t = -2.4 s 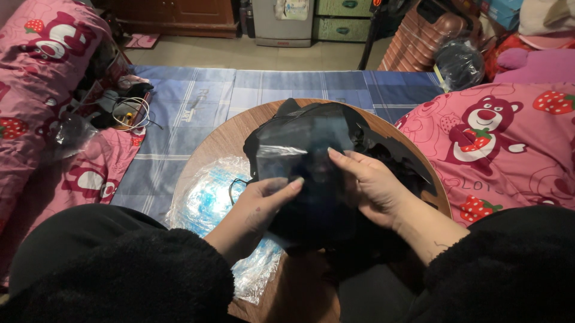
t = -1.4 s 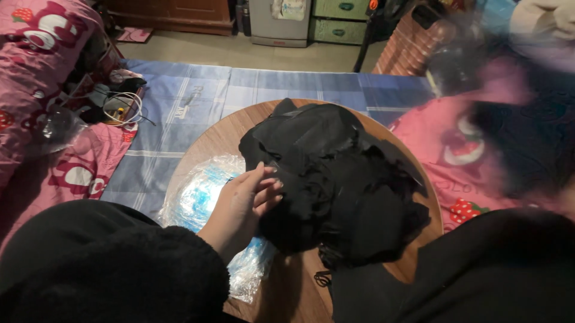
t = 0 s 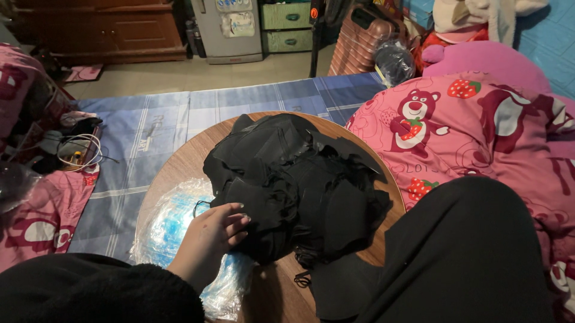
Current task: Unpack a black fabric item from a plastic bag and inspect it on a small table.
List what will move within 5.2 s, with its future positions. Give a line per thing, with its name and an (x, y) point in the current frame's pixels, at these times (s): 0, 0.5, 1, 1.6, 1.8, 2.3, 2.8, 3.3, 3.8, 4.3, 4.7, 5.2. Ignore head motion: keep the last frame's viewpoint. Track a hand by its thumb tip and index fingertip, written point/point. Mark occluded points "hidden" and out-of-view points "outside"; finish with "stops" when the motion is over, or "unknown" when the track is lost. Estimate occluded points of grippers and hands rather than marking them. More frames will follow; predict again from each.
black fabric face mask: hidden hidden hidden (349, 153) (345, 156) (294, 186) (272, 204) (247, 189) (245, 189) (245, 188) (245, 184) (269, 202)
black fabric face mask: hidden hidden hidden hidden hidden hidden hidden (318, 196) (318, 192) (311, 192) (312, 210) (290, 208)
left hand: (233, 207)/(240, 207) (234, 209)/(241, 211) (233, 206)/(243, 207) (237, 202)/(246, 203) (235, 200)/(244, 200) (245, 180)/(272, 197) (269, 199)/(293, 210) (243, 187)/(253, 192) (241, 181)/(248, 183) (237, 180)/(253, 194) (241, 186)/(249, 203) (271, 210)/(275, 213)

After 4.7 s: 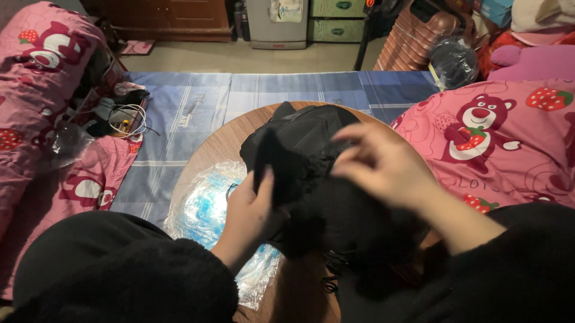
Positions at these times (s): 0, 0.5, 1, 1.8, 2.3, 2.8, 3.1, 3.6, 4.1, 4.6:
black fabric face mask: (280, 170) (302, 192) (279, 176) (302, 187) (304, 190) (305, 191) (307, 204) (294, 187) (285, 187) (287, 187)
black fabric face mask: (346, 206) (322, 201) (315, 171) hidden hidden hidden hidden hidden hidden hidden
left hand: (277, 173)/(281, 191) (304, 201)/(307, 205) (273, 170)/(281, 182) (304, 182)/(302, 203) (310, 189)/(314, 203) (308, 190)/(311, 209) (315, 207)/(310, 220) (285, 179)/(291, 201) (277, 174)/(288, 199) (285, 182)/(293, 204)
right hand: (341, 168)/(339, 135) (317, 201)/(315, 169) (331, 174)/(336, 153) (324, 174)/(315, 156) (321, 175)/(315, 158) (323, 176)/(317, 161) (315, 185)/(302, 165) (332, 189)/(325, 169) (379, 234)/(402, 198) (364, 228)/(397, 194)

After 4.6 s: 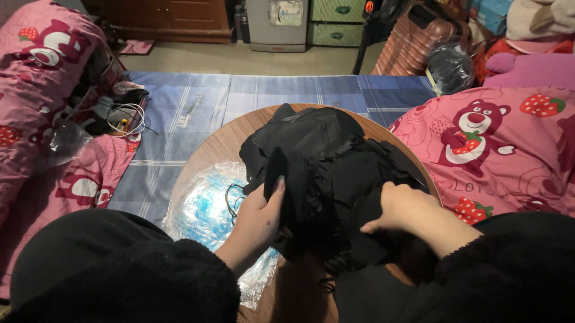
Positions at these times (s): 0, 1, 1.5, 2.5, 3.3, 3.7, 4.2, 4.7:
black fabric face mask: (287, 188) (285, 187) (285, 188) (304, 194) (312, 200) (312, 199) (308, 213) (280, 185)
black fabric face mask: (377, 215) (369, 164) (312, 201) (321, 198) hidden hidden hidden hidden
left hand: (286, 184)/(293, 205) (279, 180)/(292, 200) (287, 175)/(308, 182) (306, 188)/(314, 213) (318, 192)/(319, 218) (316, 204)/(314, 225) (312, 212)/(310, 229) (265, 165)/(285, 198)
right hand: (362, 230)/(394, 197) (378, 135)/(376, 150) (305, 232)/(294, 191) (327, 168)/(330, 163) (324, 173)/(326, 169) (321, 171)/(319, 154) (309, 198)/(299, 174) (352, 185)/(357, 173)

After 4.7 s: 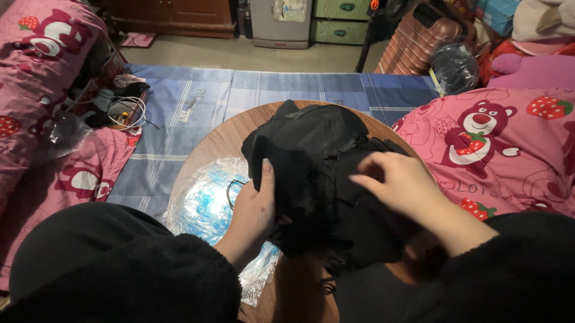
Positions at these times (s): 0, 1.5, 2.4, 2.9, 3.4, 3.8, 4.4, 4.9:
black fabric face mask: (283, 179) (292, 187) (310, 193) (310, 197) (310, 211) (302, 187) (284, 181) (288, 183)
left hand: (269, 159)/(288, 193) (296, 178)/(295, 198) (315, 182)/(320, 206) (317, 188)/(317, 218) (312, 201)/(308, 213) (293, 176)/(292, 202) (282, 159)/(301, 192) (286, 165)/(298, 183)
right hand: (355, 182)/(360, 170) (336, 181)/(341, 171) (326, 173)/(318, 157) (325, 178)/(320, 160) (307, 199)/(301, 171) (330, 195)/(327, 153) (368, 221)/(384, 202) (368, 214)/(379, 201)

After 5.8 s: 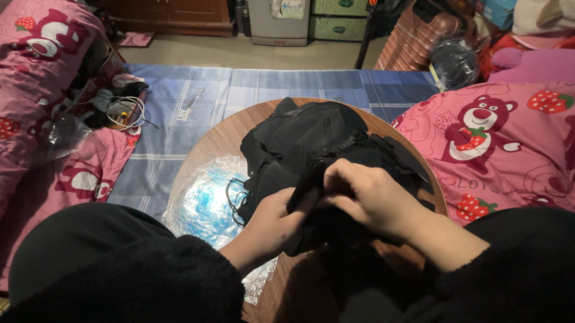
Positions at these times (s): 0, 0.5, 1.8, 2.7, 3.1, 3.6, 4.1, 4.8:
black fabric face mask: (310, 196) (310, 196) (310, 192) (310, 213) (310, 206) (280, 179) (280, 180) (287, 185)
left hand: (317, 201)/(316, 210) (312, 194)/(305, 215) (314, 182)/(320, 218) (319, 216)/(317, 221) (313, 195)/(310, 219) (263, 159)/(286, 189) (265, 161)/(286, 189) (287, 169)/(303, 192)
right hand: (326, 199)/(325, 186) (330, 188)/(339, 170) (329, 175)/(318, 160) (310, 198)/(300, 167) (315, 201)/(308, 155) (339, 176)/(343, 160) (365, 177)/(385, 156) (317, 197)/(305, 191)

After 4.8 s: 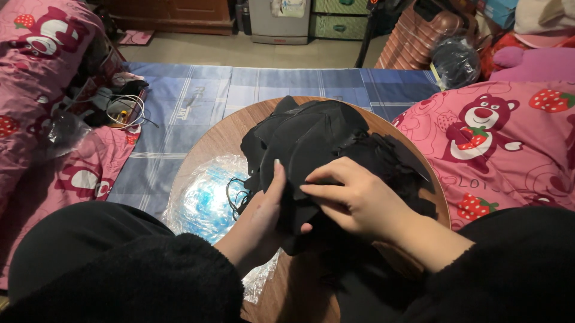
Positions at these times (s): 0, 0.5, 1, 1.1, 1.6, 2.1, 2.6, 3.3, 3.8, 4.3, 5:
black fabric face mask: (287, 184) (292, 184) (311, 192) (313, 194) (315, 197) (316, 200) (319, 209) (313, 206) stops
left hand: (287, 167)/(304, 191) (309, 179)/(312, 194) (317, 184)/(320, 206) (320, 186)/(318, 217) (323, 194)/(319, 223) (321, 195)/(320, 223) (331, 210)/(318, 230) (302, 219)/(307, 202) (301, 218)/(308, 203) (302, 214)/(305, 213) (301, 215)/(306, 209)
right hand: (317, 196)/(305, 190) (343, 157)/(351, 134) (329, 169)/(324, 154) (326, 172)/(321, 157) (324, 173)/(320, 162) (323, 175)/(322, 166) (315, 176)/(308, 171) (305, 188)/(307, 168) stops

